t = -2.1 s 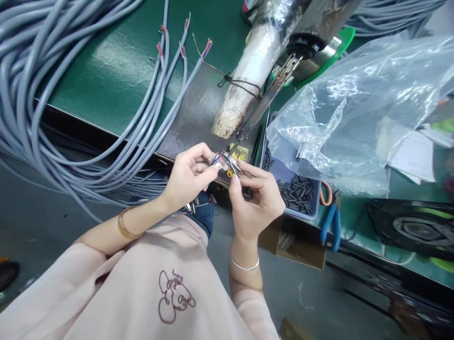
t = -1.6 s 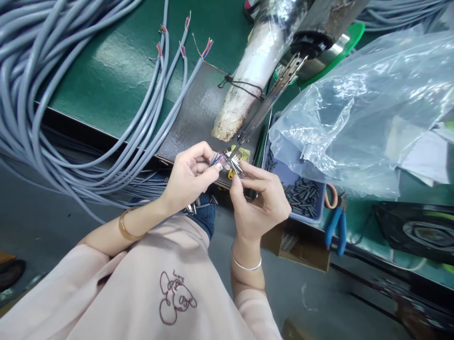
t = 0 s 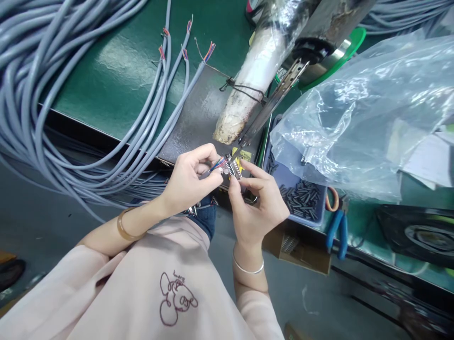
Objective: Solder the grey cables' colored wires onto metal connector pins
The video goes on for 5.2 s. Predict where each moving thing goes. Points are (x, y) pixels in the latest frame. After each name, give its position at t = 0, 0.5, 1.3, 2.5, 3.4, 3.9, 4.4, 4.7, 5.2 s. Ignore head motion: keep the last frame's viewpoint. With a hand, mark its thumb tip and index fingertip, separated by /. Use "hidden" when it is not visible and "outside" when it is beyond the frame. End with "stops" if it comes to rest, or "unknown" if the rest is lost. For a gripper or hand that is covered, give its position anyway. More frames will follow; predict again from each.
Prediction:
metal multi-pin connector: (233, 168) (234, 165) (231, 169) (232, 174) (235, 195) (231, 192) (218, 197) (220, 189) (228, 182)
grey cable with colored wires: (207, 173) (207, 172) (205, 174) (207, 178) (211, 196) (211, 196) (205, 198) (204, 195) (206, 189)
left hand: (223, 176)/(212, 173) (224, 173)/(216, 172) (221, 176)/(212, 173) (222, 182)/(211, 179) (224, 211)/(214, 193) (226, 205)/(224, 192) (224, 208)/(220, 197) (224, 203)/(213, 198) (227, 199)/(211, 192)
right hand: (232, 177)/(234, 186) (230, 174)/(233, 182) (230, 179)/(232, 188) (230, 183)/(232, 194) (234, 196)/(228, 199) (231, 194)/(227, 198) (220, 206)/(215, 206) (284, 224)/(281, 216) (233, 191)/(233, 196)

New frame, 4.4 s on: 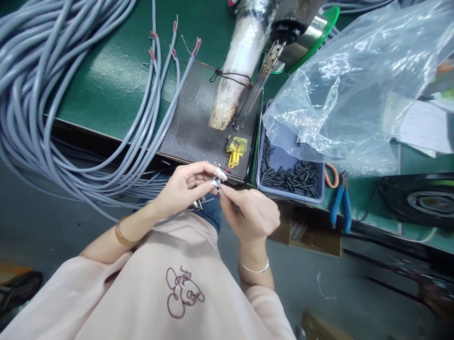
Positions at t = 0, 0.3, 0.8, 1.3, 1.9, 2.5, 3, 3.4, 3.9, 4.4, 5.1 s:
metal multi-pin connector: (219, 181) (220, 172) (227, 166) (230, 152) (230, 147) (229, 150) (228, 146) (227, 153) (229, 160) (227, 170) (225, 164)
grey cable with colored wires: (207, 183) (206, 180) (207, 174) (208, 157) (208, 154) (207, 161) (206, 161) (205, 163) (202, 178) (198, 186) (204, 175)
thin silver solder wire: hidden (266, 150) hidden hidden hidden hidden hidden hidden hidden (274, 144) hidden
left hand: (225, 190)/(221, 182) (225, 184)/(214, 182) (227, 180)/(212, 177) (222, 160)/(210, 161) (221, 154)/(212, 155) (221, 157)/(215, 159) (220, 154)/(217, 159) (220, 158)/(215, 162) (221, 168)/(216, 165) (221, 171)/(210, 167) (222, 175)/(212, 174)
right hand: (222, 190)/(217, 189) (281, 195)/(278, 188) (233, 175)/(234, 180) (233, 167)/(234, 174) (230, 161)/(231, 167) (230, 162)/(231, 170) (228, 158)/(230, 167) (226, 163)/(227, 173) (233, 168)/(236, 176) (299, 199)/(327, 197) (228, 177)/(230, 179)

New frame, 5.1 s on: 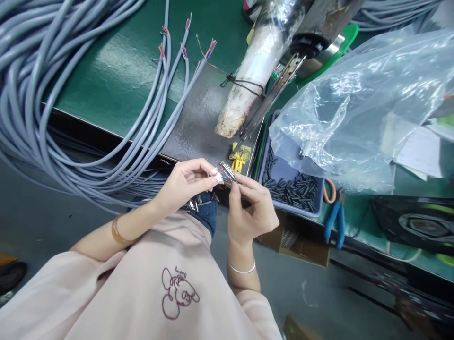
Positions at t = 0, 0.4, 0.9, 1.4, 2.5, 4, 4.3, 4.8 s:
metal multi-pin connector: (228, 172) (228, 162) (233, 154) (230, 158) (231, 161) (232, 151) stops
grey cable with colored wires: (206, 181) (207, 169) (209, 165) (206, 168) (207, 173) (206, 165) stops
left hand: (225, 183)/(214, 181) (222, 170)/(213, 170) (223, 160)/(218, 163) (222, 163)/(219, 167) (222, 171)/(222, 169) (225, 161)/(220, 163) (222, 163)/(218, 168) (221, 158)/(220, 170)
right hand: (230, 184)/(232, 187) (229, 177)/(230, 184) (233, 169)/(235, 175) (231, 173)/(231, 179) (233, 173)/(236, 180) (231, 164)/(233, 168) (229, 167)/(232, 176) (231, 164)/(232, 169)

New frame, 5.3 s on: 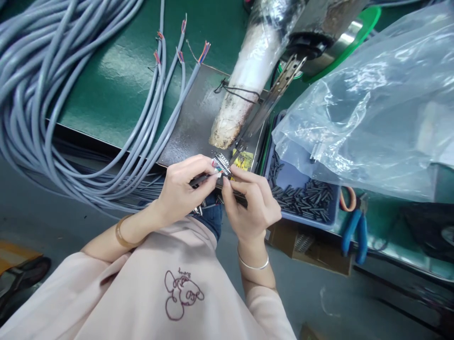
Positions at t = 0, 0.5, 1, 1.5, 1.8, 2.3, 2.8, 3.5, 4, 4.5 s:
metal multi-pin connector: (223, 164) (235, 202) (235, 212) (229, 198) (221, 190) (224, 187) (226, 170) (229, 161) (229, 170) (227, 165)
grey cable with colored wires: (200, 181) (201, 205) (186, 224) (198, 198) (196, 193) (200, 193) (200, 182) (201, 174) stops
left hand: (215, 175)/(216, 182) (222, 207)/(218, 201) (217, 215)/(208, 201) (221, 203)/(212, 203) (223, 201)/(210, 196) (225, 198)/(209, 192) (220, 178)/(210, 180) (221, 168)/(216, 172) (218, 177)/(214, 178) (218, 174)/(214, 174)
right hand: (223, 179)/(225, 189) (235, 199)/(241, 212) (231, 217)/(230, 224) (240, 208)/(236, 215) (232, 197)/(231, 203) (254, 196)/(255, 207) (231, 185)/(230, 195) (231, 174)/(230, 179) (243, 185)/(241, 185) (231, 181)/(232, 188)

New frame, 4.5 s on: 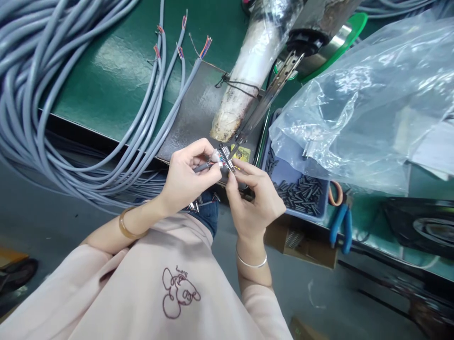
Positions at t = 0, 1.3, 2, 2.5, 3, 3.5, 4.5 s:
metal multi-pin connector: (227, 159) (232, 232) (220, 202) (233, 207) (234, 208) (234, 214) (227, 182)
grey cable with colored wires: (202, 168) (208, 222) (193, 195) (203, 199) (201, 200) (201, 204) (202, 186)
thin silver solder wire: hidden (308, 172) hidden hidden hidden hidden (268, 175)
left hand: (218, 167)/(215, 167) (218, 235)/(226, 235) (211, 201)/(205, 197) (220, 203)/(218, 204) (224, 215)/(211, 199) (230, 219)/(221, 206) (224, 194)/(213, 192)
right hand: (230, 174)/(231, 181) (283, 192)/(280, 191) (269, 193)/(271, 197) (237, 194)/(235, 203) (238, 196)/(237, 189) (242, 198)/(231, 184) (287, 206)/(294, 199)

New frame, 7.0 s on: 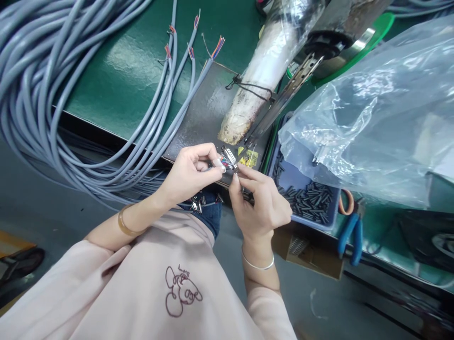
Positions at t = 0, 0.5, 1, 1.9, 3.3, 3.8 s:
metal multi-pin connector: (231, 159) (234, 175) (240, 228) (223, 212) hidden hidden
grey cable with colored wires: (210, 167) (210, 184) (213, 226) (198, 220) stops
grey cable with colored wires: (186, 106) (186, 106) (186, 106) (146, 116) (210, 194) (205, 190)
left hand: (226, 173)/(214, 170) (223, 191)/(218, 189) (223, 229)/(231, 232) (152, 120)/(143, 116) (231, 212)/(226, 202) (231, 214)/(216, 212)
right hand: (233, 174)/(233, 185) (257, 194)/(256, 192) (263, 217)/(254, 203) unknown

